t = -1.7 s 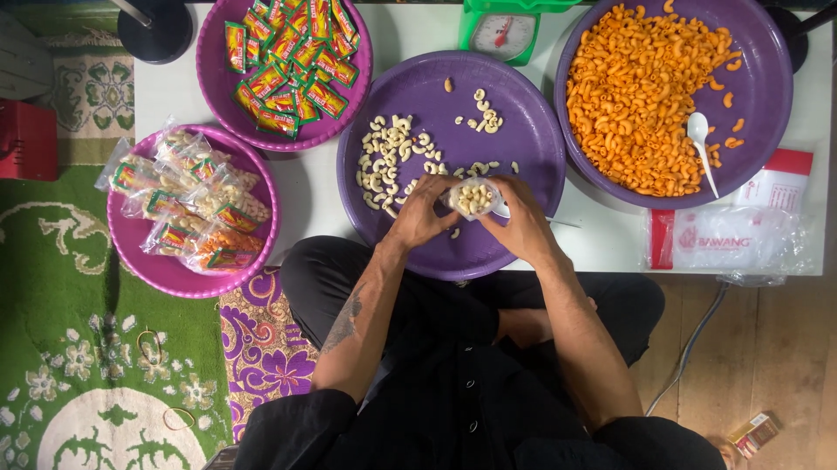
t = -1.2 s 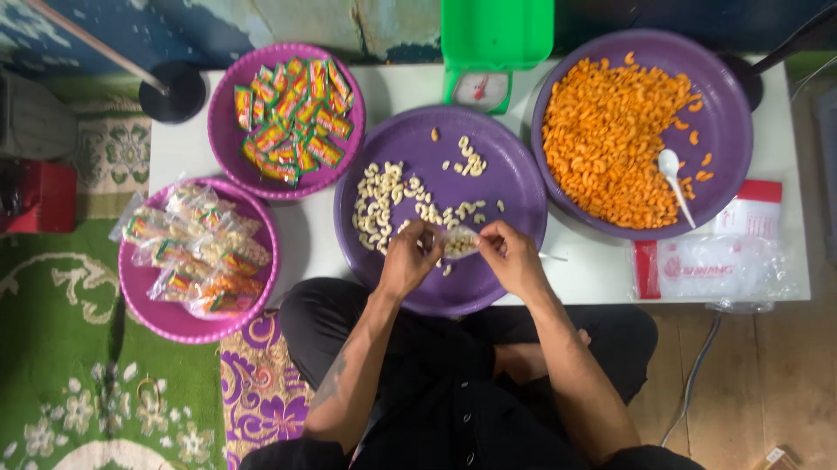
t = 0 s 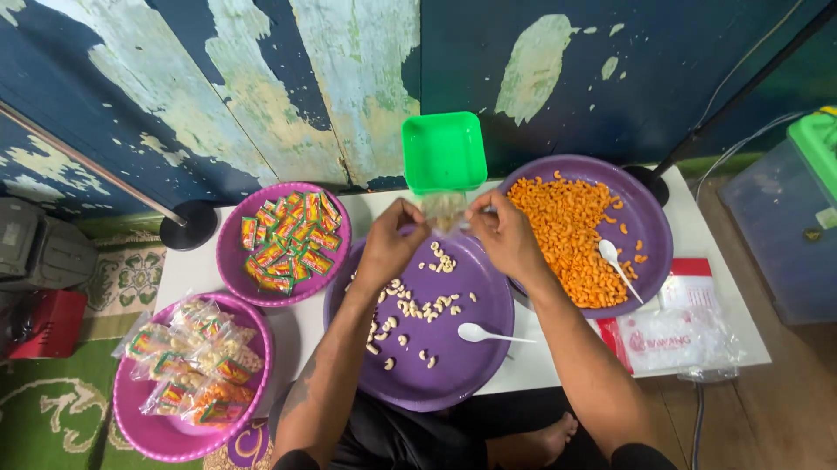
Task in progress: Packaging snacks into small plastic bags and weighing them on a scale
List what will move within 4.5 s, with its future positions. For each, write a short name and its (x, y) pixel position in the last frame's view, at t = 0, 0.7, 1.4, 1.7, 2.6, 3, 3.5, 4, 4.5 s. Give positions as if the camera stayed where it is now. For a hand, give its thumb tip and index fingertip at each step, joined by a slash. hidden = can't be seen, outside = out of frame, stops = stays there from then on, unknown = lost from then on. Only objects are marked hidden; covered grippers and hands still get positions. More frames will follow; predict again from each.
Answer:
small clear plastic bag of pale macaroni snacks: (443, 210) (440, 178) (440, 175) (440, 175) (448, 153) (466, 219) (444, 338) stops
left hand: (430, 228)/(424, 223) (426, 183)/(414, 171) (409, 272)/(407, 281) (420, 331)/(434, 324) (429, 141)/(426, 121) (445, 203)/(444, 197) (430, 336)/(427, 324) (424, 329)/(422, 321) (433, 342)/(426, 329)
right hand: (469, 215)/(473, 209) (461, 177)/(466, 168) (475, 256)/(476, 266) (462, 322)/(463, 329) (469, 154)/(471, 149) (497, 211)/(499, 204) (463, 335)/(462, 325) (468, 329)/(466, 321) (467, 338)/(464, 326)

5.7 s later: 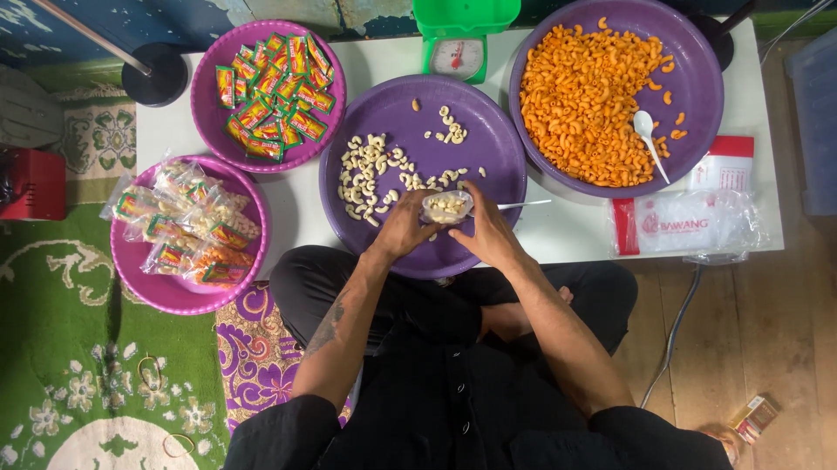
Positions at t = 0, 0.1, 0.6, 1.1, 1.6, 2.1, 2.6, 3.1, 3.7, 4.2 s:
small clear plastic bag of pale macaroni snacks: (446, 206) (446, 209) (451, 217) (442, 215) (395, 195) (406, 197) (407, 195) (412, 206) stops
white plastic spoon: (511, 205) (511, 205) (511, 205) (511, 205) (491, 195) (467, 171) (469, 174) (430, 179) (435, 192) (481, 178)
left hand: (440, 230)/(435, 197) (444, 230)/(439, 193) (445, 237)/(442, 195) (445, 232)/(435, 205) (412, 210)/(380, 177) (422, 214)/(403, 185) (421, 212)/(403, 183) (433, 219)/(417, 190) stops
right hand: (449, 233)/(466, 179) (453, 229)/(463, 197) (459, 231)/(463, 204) (489, 216)/(480, 193) (505, 198)/(510, 198) (481, 176)/(485, 176) (483, 180)/(484, 178) (450, 183)/(447, 181) (456, 194)/(455, 192) (498, 182)/(497, 176)

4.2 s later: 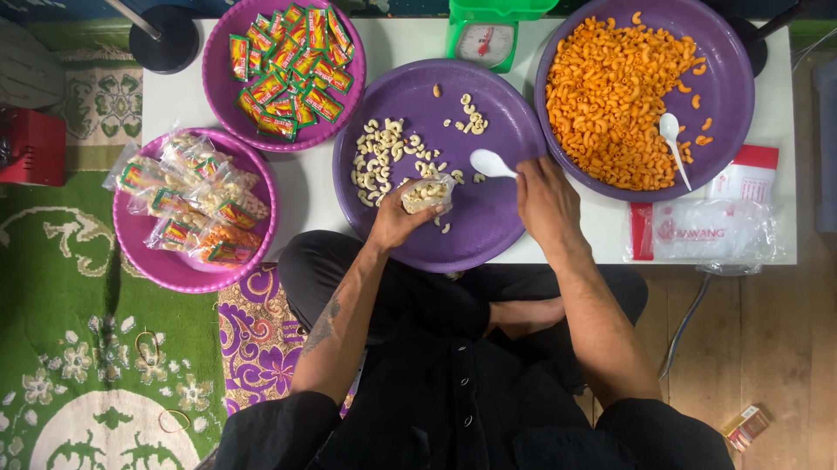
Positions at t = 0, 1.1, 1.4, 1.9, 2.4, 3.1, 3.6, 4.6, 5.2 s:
small clear plastic bag of pale macaroni snacks: (426, 196) (474, 237) (471, 245) (472, 237) (461, 241) (461, 241) (461, 241) (461, 241) (469, 237)
white plastic spoon: (506, 171) (503, 195) stops
green, red and yellow seasoning sachet: hidden hidden hidden hidden hidden hidden hidden (467, 182) (508, 204)
left hand: (444, 213)/(434, 185) (463, 255)/(466, 219) (459, 277)/(455, 246) (460, 278)/(456, 247) (368, 170)/(358, 142) (325, 88)/(315, 87) (323, 95)/(311, 82) (478, 189)/(466, 180) (473, 270)/(445, 260)
right hand: (519, 176)/(519, 170) (485, 254)/(483, 218) (488, 268)/(485, 241) (499, 257)/(488, 236) (423, 174)/(412, 170) (333, 89)/(335, 87) (341, 91)/(332, 84) (489, 180)/(487, 175) (518, 206)/(515, 200)

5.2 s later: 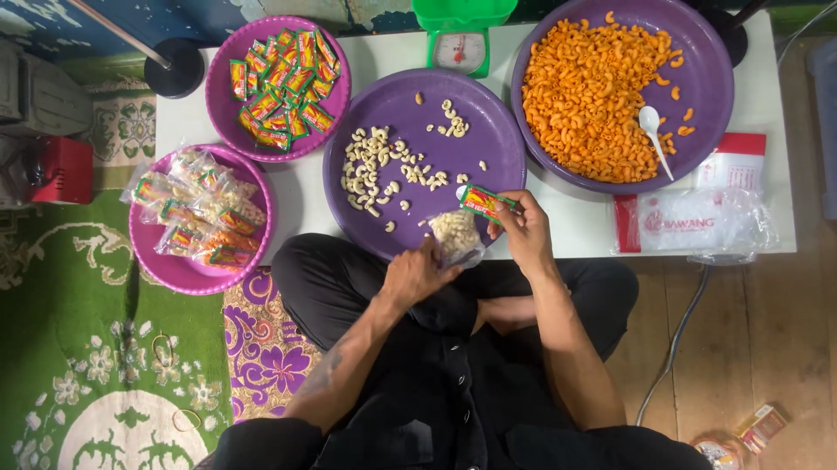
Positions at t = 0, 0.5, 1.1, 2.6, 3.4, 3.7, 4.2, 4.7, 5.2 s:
small clear plastic bag of pale macaroni snacks: (455, 238) (449, 199) (445, 196) (447, 186) (452, 194) (451, 183) (467, 172) (458, 168) (468, 164)
green, red and yellow seasoning sachet: (488, 204) (464, 186) (448, 180) (463, 154) (451, 190) (451, 179) (469, 164) (457, 167) (469, 158)
left hand: (457, 268)/(431, 260) (436, 191)/(431, 181) (434, 197)/(433, 169) (449, 177)/(453, 174) (460, 181)/(466, 177) (459, 166)/(465, 146) (436, 169)/(459, 165) (432, 153)/(446, 141) (432, 145)/(456, 140)
right hand: (497, 205)/(495, 200) (480, 184)/(477, 178) (458, 171)/(454, 169) (472, 142)/(470, 138) (467, 158)/(470, 178) (466, 173)/(462, 162) (493, 150)/(490, 142) (481, 154)/(472, 158) (488, 131)/(487, 129)

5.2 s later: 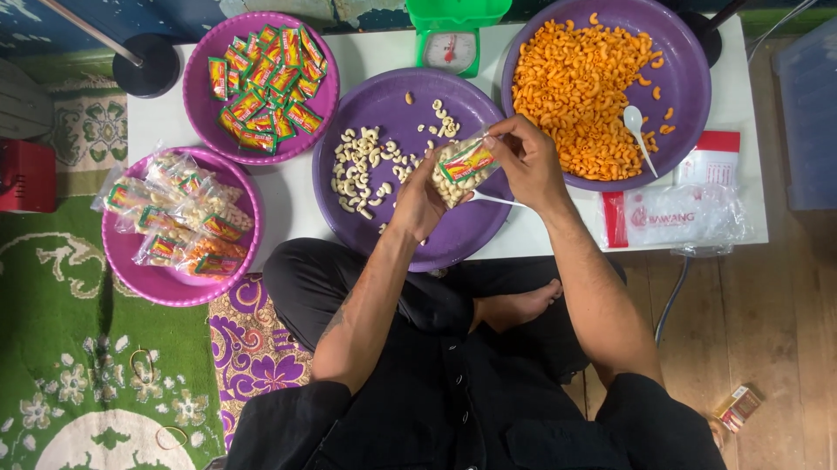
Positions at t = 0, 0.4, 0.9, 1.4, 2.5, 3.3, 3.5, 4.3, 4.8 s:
small clear plastic bag of pale macaroni snacks: (464, 170) (467, 175) (465, 165) (465, 162) (448, 201) (448, 206) (448, 201) (450, 199) (452, 193)
green, red and yellow seasoning sachet: (467, 163) (468, 176) (464, 165) (464, 165) (450, 210) hidden hidden hidden (452, 200)
left hand: (430, 151)/(451, 145) (450, 162)/(459, 149) (438, 152)/(450, 142) (436, 150)/(449, 139) (443, 203)/(443, 195) (444, 215)/(442, 200) (438, 212)/(436, 198) (434, 207)/(436, 198) (434, 196)/(434, 182)
right hand: (487, 137)/(486, 135) (482, 143)/(483, 140) (495, 139)/(492, 137) (493, 138)/(491, 136) (461, 207)/(461, 195) (464, 207)/(469, 203) (466, 209)/(469, 200) (468, 205)/(465, 203) (472, 194)/(475, 173)

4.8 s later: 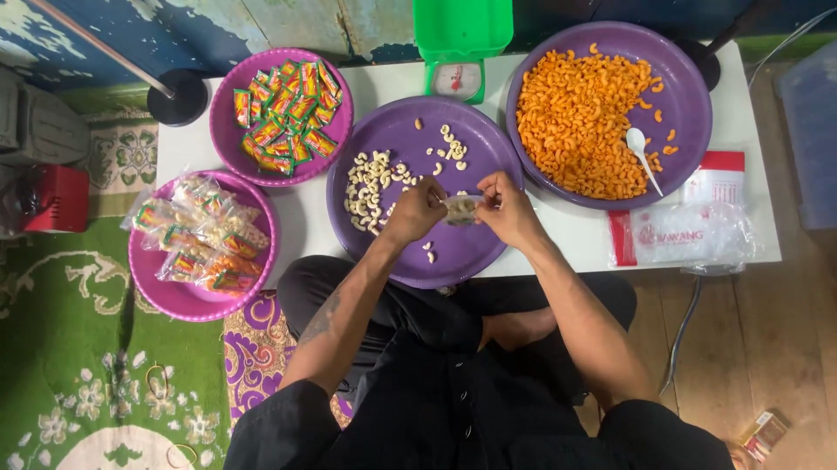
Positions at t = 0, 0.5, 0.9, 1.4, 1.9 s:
right hand: (479, 209)/(482, 190) (487, 204)/(479, 196) (476, 206)/(472, 204) (479, 202)/(474, 203) (484, 200)/(476, 196)

